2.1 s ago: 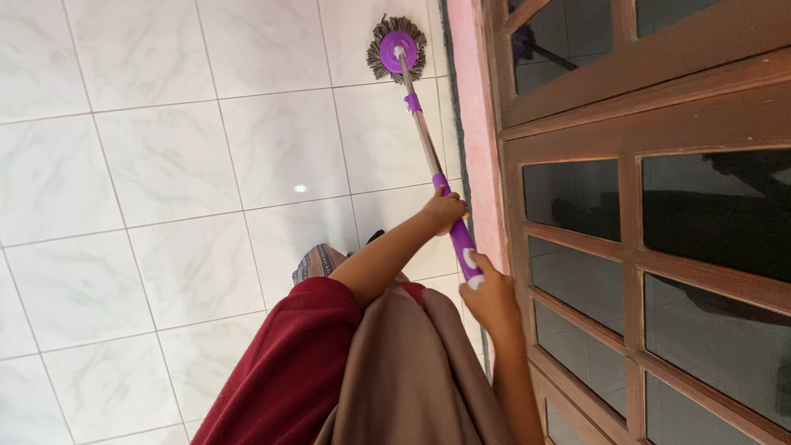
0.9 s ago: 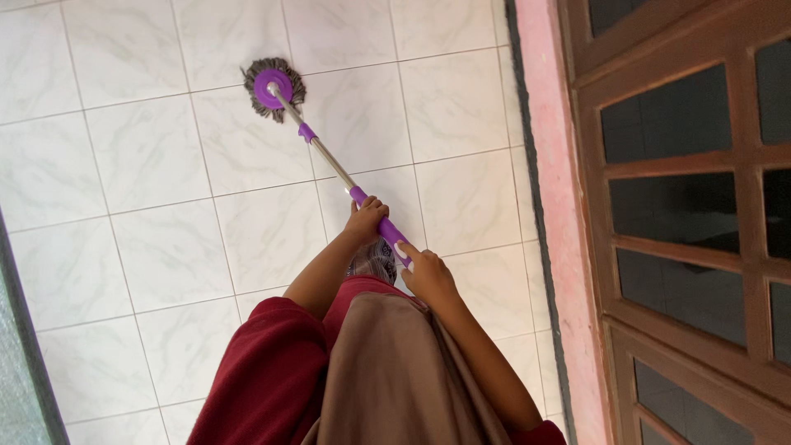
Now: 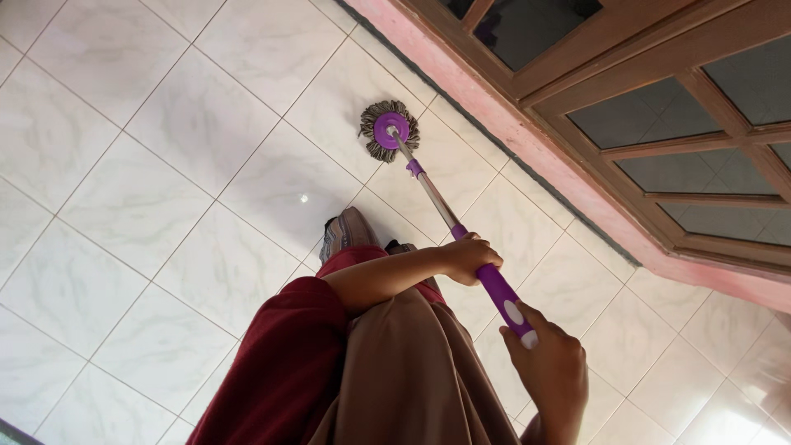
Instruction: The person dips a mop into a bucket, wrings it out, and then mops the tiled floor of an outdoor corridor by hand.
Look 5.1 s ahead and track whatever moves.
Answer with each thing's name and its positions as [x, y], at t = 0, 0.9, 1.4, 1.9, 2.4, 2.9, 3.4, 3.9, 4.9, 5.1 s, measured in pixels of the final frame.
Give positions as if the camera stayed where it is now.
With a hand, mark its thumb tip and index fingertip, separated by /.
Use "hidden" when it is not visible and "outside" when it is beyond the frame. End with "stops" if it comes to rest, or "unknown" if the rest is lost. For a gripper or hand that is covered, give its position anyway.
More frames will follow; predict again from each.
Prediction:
purple spin mop with metal pole: [439, 201] [321, 95] [352, 201] [374, 293] [286, 255] [252, 260] outside outside [234, 397] [224, 393]
left hand: [478, 279]/[488, 278] [354, 180]/[361, 174] [403, 273]/[412, 264] [438, 359]/[444, 356] [342, 312]/[348, 304] [291, 313]/[296, 305] outside outside [232, 413]/[242, 411] [222, 405]/[231, 405]
right hand: [502, 330]/[519, 302] [352, 220]/[354, 191] [420, 339]/[424, 302] [468, 426]/[485, 385] [328, 382]/[343, 345] [275, 389]/[284, 353] outside outside outside outside

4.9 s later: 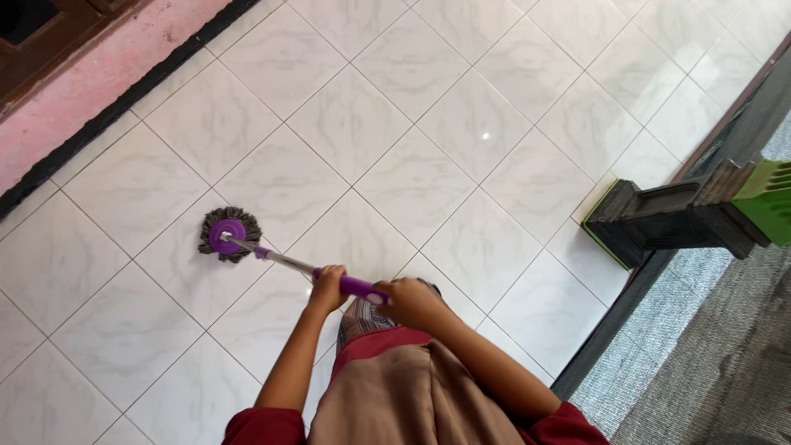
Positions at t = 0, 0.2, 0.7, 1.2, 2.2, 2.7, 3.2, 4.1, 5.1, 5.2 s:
purple spin mop with metal pole: [293, 263] [291, 274] [423, 312] [526, 335] [303, 335] [317, 363] outside [418, 441] [302, 406] [316, 411]
left hand: [350, 288]/[347, 277] [343, 298]/[342, 288] [473, 333]/[478, 328] [559, 376]/[554, 364] [351, 358]/[352, 346] [370, 377]/[370, 360] outside outside [363, 411]/[359, 409] [381, 404]/[379, 402]
right hand: [379, 309]/[376, 286] [381, 331]/[368, 309] [543, 391]/[532, 370] [635, 435]/[647, 421] [384, 424]/[378, 391] outside/[396, 431] outside outside outside outside

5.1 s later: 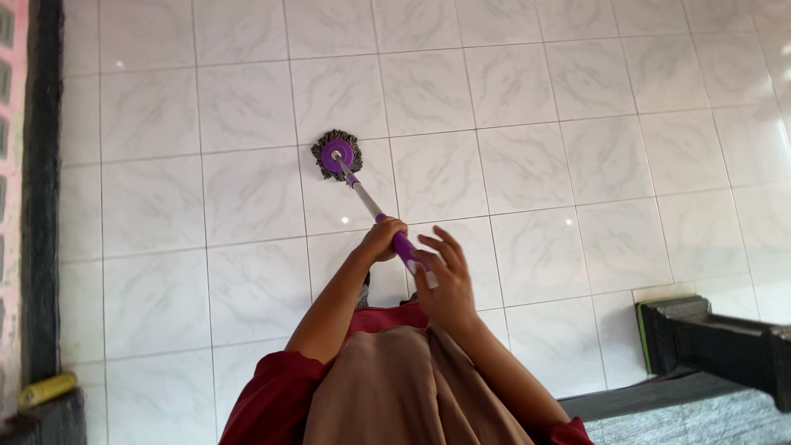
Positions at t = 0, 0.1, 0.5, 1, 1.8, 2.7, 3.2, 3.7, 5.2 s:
purple spin mop with metal pole: [368, 201] [374, 213] [362, 276] [253, 344] [304, 421] [451, 364] [486, 332] [444, 276] [439, 140]
left hand: [402, 244]/[403, 238] [420, 249]/[421, 246] [433, 280]/[435, 273] [331, 352]/[322, 335] [393, 397]/[382, 388] [527, 351]/[530, 341] [528, 353]/[531, 346] [485, 311]/[486, 307] [459, 200]/[464, 192]
right hand: [422, 264]/[416, 252] [455, 264]/[450, 252] [488, 266]/[488, 249] [353, 400]/[340, 377] outside/[401, 439] [604, 418]/[591, 385] [585, 426]/[584, 402] [530, 354]/[530, 341] [484, 230]/[480, 204]

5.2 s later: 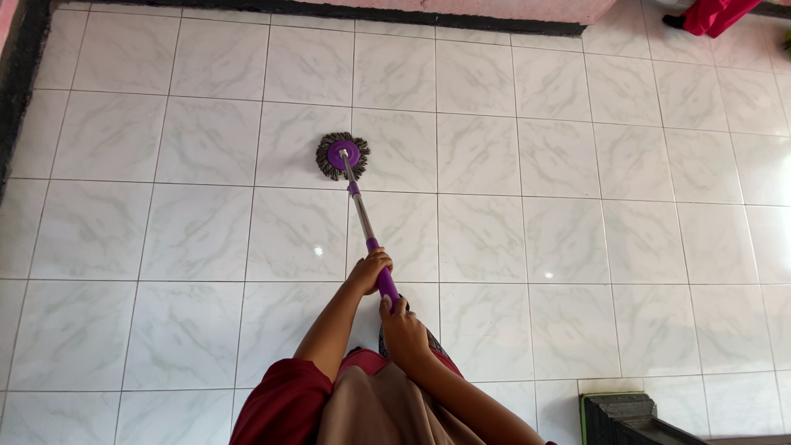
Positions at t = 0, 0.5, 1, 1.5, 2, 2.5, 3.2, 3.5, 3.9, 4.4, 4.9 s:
purple spin mop with metal pole: [365, 219] [369, 246] [308, 330] [316, 348] outside [422, 390] [404, 299] [415, 298] [401, 212] [432, 182] [410, 135]
left hand: [386, 279]/[390, 271] [411, 290]/[417, 280] [372, 362]/[372, 353] [369, 383]/[368, 361] outside [447, 431]/[453, 428] [433, 363]/[437, 350] [442, 356]/[446, 348] [420, 273]/[421, 266] [465, 246]/[466, 237] [443, 200]/[443, 189]
right hand: [392, 324]/[391, 296] [431, 343]/[427, 310] [383, 420]/[386, 391] outside/[391, 430] outside outside [450, 441]/[460, 411] [454, 420]/[462, 396] [427, 316]/[431, 291] [501, 256]/[503, 243] [463, 201]/[466, 188]

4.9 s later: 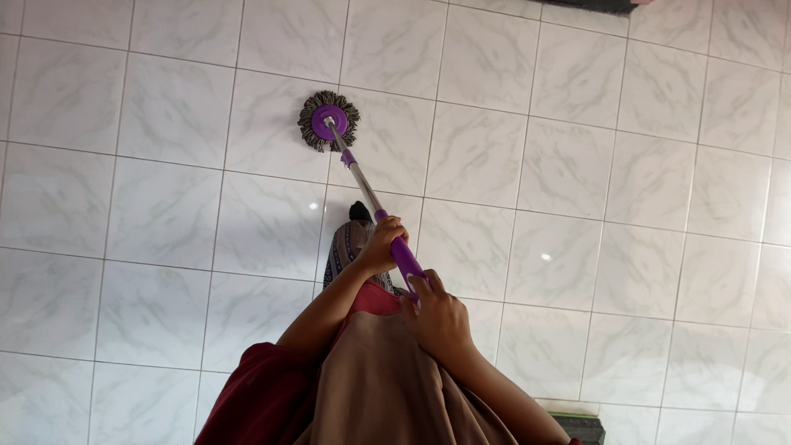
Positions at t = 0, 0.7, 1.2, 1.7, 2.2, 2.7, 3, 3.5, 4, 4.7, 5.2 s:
purple spin mop with metal pole: [366, 188] [348, 74] outside outside outside outside outside [324, 59] [264, 14] outside outside
left hand: [403, 253]/[403, 242] [404, 137]/[405, 130] [360, 7]/outside outside outside [360, 15]/outside [359, 77]/[320, 27] [396, 116]/[393, 97] [341, 77]/[337, 59] outside outside
right hand: [404, 298]/[412, 280] [418, 142]/[425, 123] outside outside outside outside [384, 42]/[363, 16] [408, 120]/[403, 88] [357, 76]/[338, 51] outside outside

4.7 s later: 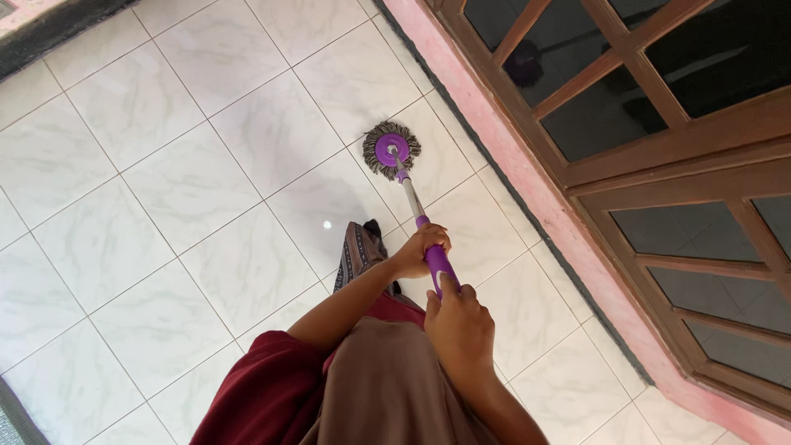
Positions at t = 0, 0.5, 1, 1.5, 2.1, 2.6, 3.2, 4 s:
purple spin mop with metal pole: [413, 199] [399, 95] [411, 94] [426, 175] [280, 226] [252, 251] [395, 345] [215, 348]
left hand: [441, 262]/[444, 253] [417, 168]/[421, 160] [441, 163]/[448, 151] [499, 197]/[493, 180] [358, 250]/[354, 235] [328, 282]/[322, 264] [492, 330]/[480, 317] [308, 351]/[300, 343]
right hand: [429, 297]/[445, 275] [411, 194]/[420, 170] [455, 186]/[455, 156] [553, 212]/[543, 184] [383, 269]/[365, 247] [355, 305]/[331, 286] [540, 376]/[517, 326] [315, 413]/[296, 386]

